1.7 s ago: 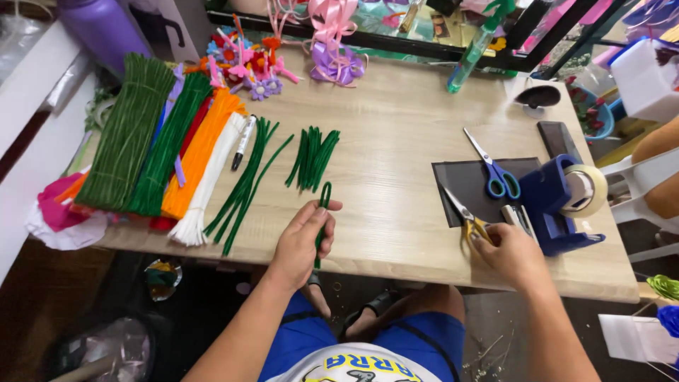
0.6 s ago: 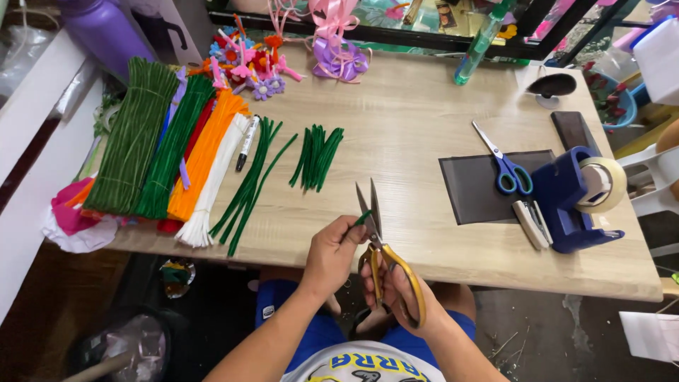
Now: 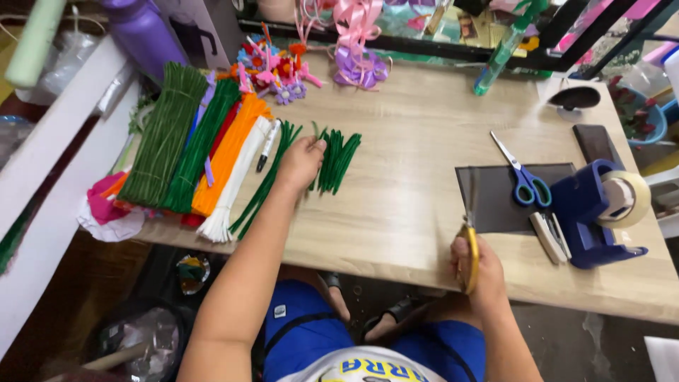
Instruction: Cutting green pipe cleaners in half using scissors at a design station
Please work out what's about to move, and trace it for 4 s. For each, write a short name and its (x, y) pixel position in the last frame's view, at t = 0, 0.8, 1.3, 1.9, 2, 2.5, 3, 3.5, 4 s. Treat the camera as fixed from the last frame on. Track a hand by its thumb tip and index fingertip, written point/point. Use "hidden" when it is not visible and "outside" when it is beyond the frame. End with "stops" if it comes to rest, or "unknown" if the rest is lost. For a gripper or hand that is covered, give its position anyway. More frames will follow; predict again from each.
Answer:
yellow-handled scissors: (470, 233) (482, 221) (494, 218) stops
green pipe cleaner: (268, 184) (261, 176) (367, 249) (423, 246) (426, 245) (423, 249) (405, 287) (399, 247) (382, 224)
left hand: (325, 142)/(319, 144) (260, 136)/(262, 139) (368, 230)/(373, 231) (347, 262)/(351, 262) (345, 260)/(348, 258) (340, 227)/(340, 222) (388, 238)/(387, 224) (378, 222)/(377, 215) (339, 200)/(338, 199)
right hand: (457, 238)/(455, 254) (482, 240)/(496, 238) (424, 242)/(420, 221) (493, 234)/(485, 223) (497, 238)/(488, 227) (500, 240)/(500, 224) (396, 248)/(400, 237) (401, 248)/(402, 231) (421, 248)/(427, 230)

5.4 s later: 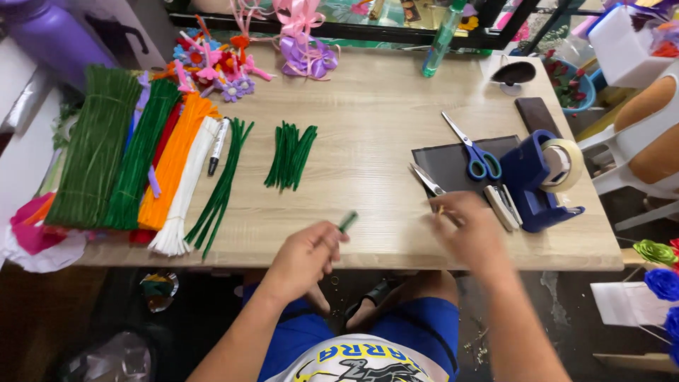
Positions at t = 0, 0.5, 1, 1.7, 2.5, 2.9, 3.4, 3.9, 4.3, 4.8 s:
yellow-handled scissors: (440, 195) (434, 199) (350, 268) (361, 260) (452, 218) (453, 211) stops
green pipe cleaner: (337, 233) (296, 201) (304, 204) (318, 217) hidden hidden hidden hidden hidden hidden
green pipe cleaner: hidden hidden hidden hidden hidden hidden hidden hidden (215, 195) (232, 179)
left hand: (334, 230)/(342, 244) (292, 203)/(307, 201) (303, 209)/(314, 214) (314, 222)/(321, 226) (241, 153)/(240, 148) (221, 190)/(217, 191) (211, 189)/(211, 179) (214, 177)/(211, 176) (207, 175)/(212, 179) (214, 169)/(224, 173)
right hand: (428, 220)/(433, 206) (433, 224)/(434, 216) (375, 280)/(343, 297) (378, 272)/(356, 281) (457, 237)/(468, 234) (458, 226)/(470, 216) (465, 220)/(471, 213) (461, 223)/(467, 216) (455, 222)/(457, 215) (367, 245)/(366, 231)

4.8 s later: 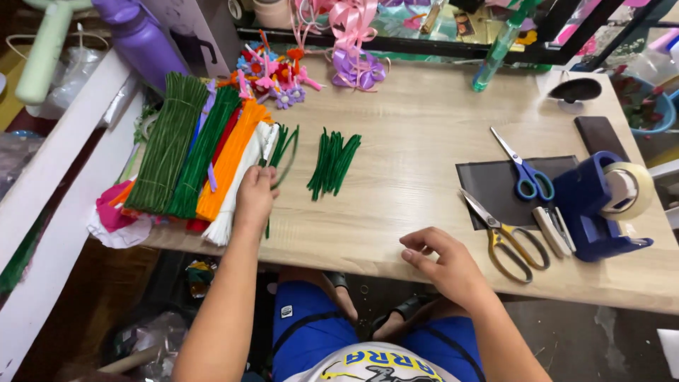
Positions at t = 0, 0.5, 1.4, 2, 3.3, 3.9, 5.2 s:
green pipe cleaner: (280, 180) (376, 249) (408, 238) (398, 282) (380, 217) (374, 215) (346, 210)
left hand: (265, 170)/(273, 175) (367, 261)/(368, 272) (326, 247)/(329, 245) (379, 229)/(379, 214) (343, 188)/(346, 185) (334, 189)/(337, 189) (345, 205)/(350, 202)
right hand: (405, 256)/(405, 242) (393, 240)/(382, 238) (497, 230)/(488, 227) (407, 245)/(417, 229) (411, 246)/(419, 227) (411, 242)/(418, 233) (511, 251)/(519, 240)

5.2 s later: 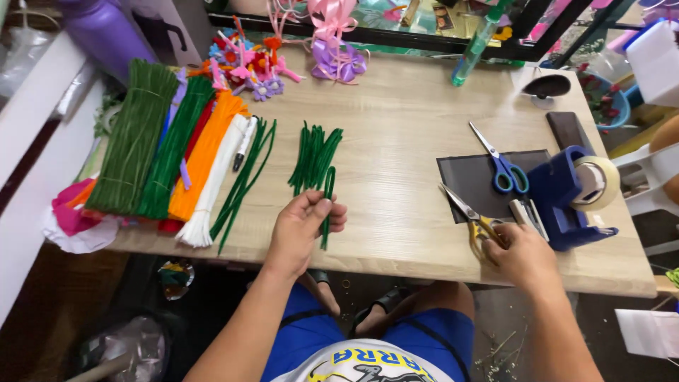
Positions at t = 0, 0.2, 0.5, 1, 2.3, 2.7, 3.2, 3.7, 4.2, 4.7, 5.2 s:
yellow-handled scissors: (478, 223) (468, 221) (384, 271) (383, 248) (481, 219) stops
green pipe cleaner: (328, 207) (327, 205) (338, 208) (358, 220) hidden hidden hidden hidden hidden hidden hidden
green pipe cleaner: hidden hidden hidden hidden hidden (247, 162) (388, 259) (432, 259) (441, 255) (383, 248) (372, 288)
left hand: (328, 202)/(332, 199) (328, 200)/(329, 199) (341, 206)/(340, 200) (360, 224)/(358, 221) (266, 166)/(259, 160) (250, 161)/(248, 165) (379, 265)/(380, 263) (370, 302)/(371, 307) (359, 298)/(358, 301) (304, 252)/(308, 246) (361, 225)/(358, 206)
right hand: (488, 243)/(494, 233) (472, 247)/(467, 237) (402, 297)/(371, 283) (393, 269)/(367, 262) (483, 237)/(497, 228) (488, 228)/(497, 222) (393, 249)/(384, 245) (464, 229)/(451, 224) (515, 226)/(492, 220) (463, 234)/(454, 214) (382, 243)/(386, 226)

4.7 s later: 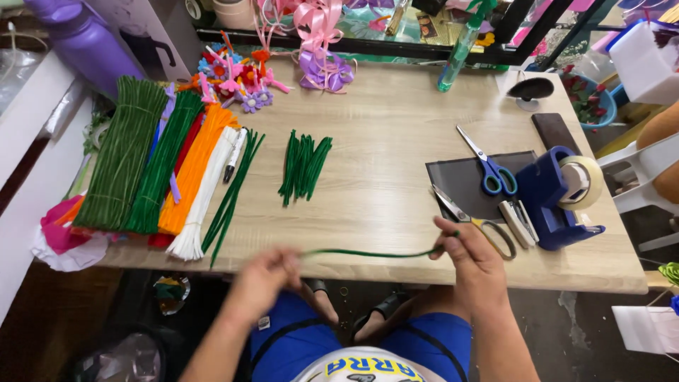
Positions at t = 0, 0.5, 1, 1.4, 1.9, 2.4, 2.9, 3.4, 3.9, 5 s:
yellow-handled scissors: (471, 223) (471, 223) (471, 223) (471, 223) (471, 223) (471, 223) (471, 223) (471, 223) (455, 222) (354, 270)
green pipe cleaner: (373, 255) (361, 296) (368, 299) (358, 230) (343, 221) (340, 215) (340, 218) (334, 239) (311, 228) (334, 238)
left hand: (296, 261)/(299, 256) (348, 233)/(344, 214) (355, 236)/(357, 223) (323, 204)/(324, 196) (301, 192)/(303, 186) (294, 195)/(295, 192) (294, 204)/(293, 199) (335, 244)/(345, 246) (313, 221)/(327, 219) (340, 240)/(347, 235)
right hand: (449, 239)/(441, 219) (369, 250)/(372, 233) (361, 247)/(364, 237) (375, 245)/(377, 224) (380, 250)/(380, 228) (380, 242)/(383, 235) (386, 233)/(387, 227) (461, 238)/(471, 221) (459, 253)/(452, 240) (375, 291)/(352, 293)

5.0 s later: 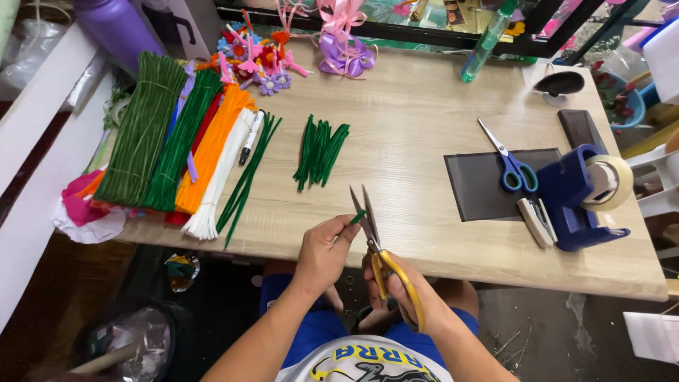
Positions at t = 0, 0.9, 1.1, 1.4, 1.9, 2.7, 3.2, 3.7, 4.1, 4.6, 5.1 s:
yellow-handled scissors: (379, 254) (468, 240) (487, 227) (489, 220) stops
green pipe cleaner: hidden hidden hidden hidden (278, 179) (406, 230) (389, 213) (416, 230) (400, 278) (391, 281) (382, 212)
left hand: (356, 226)/(363, 222) (275, 137)/(275, 136) (258, 165)/(255, 161) (246, 166)/(244, 168) (283, 157)/(289, 156) (331, 246)/(337, 244) (290, 220)/(299, 209) (325, 221)/(328, 212) (376, 223)/(375, 206) (385, 224)/(386, 213) (343, 185)/(345, 180)
right hand: (392, 278)/(367, 279) (461, 264)/(464, 250) (490, 247)/(500, 235) (488, 238)/(498, 230) (451, 236)/(451, 211) (503, 222)/(486, 207) (496, 220)/(489, 209) (531, 215)/(543, 199) (426, 223)/(435, 211) (394, 222)/(403, 210) (402, 232)/(413, 208)

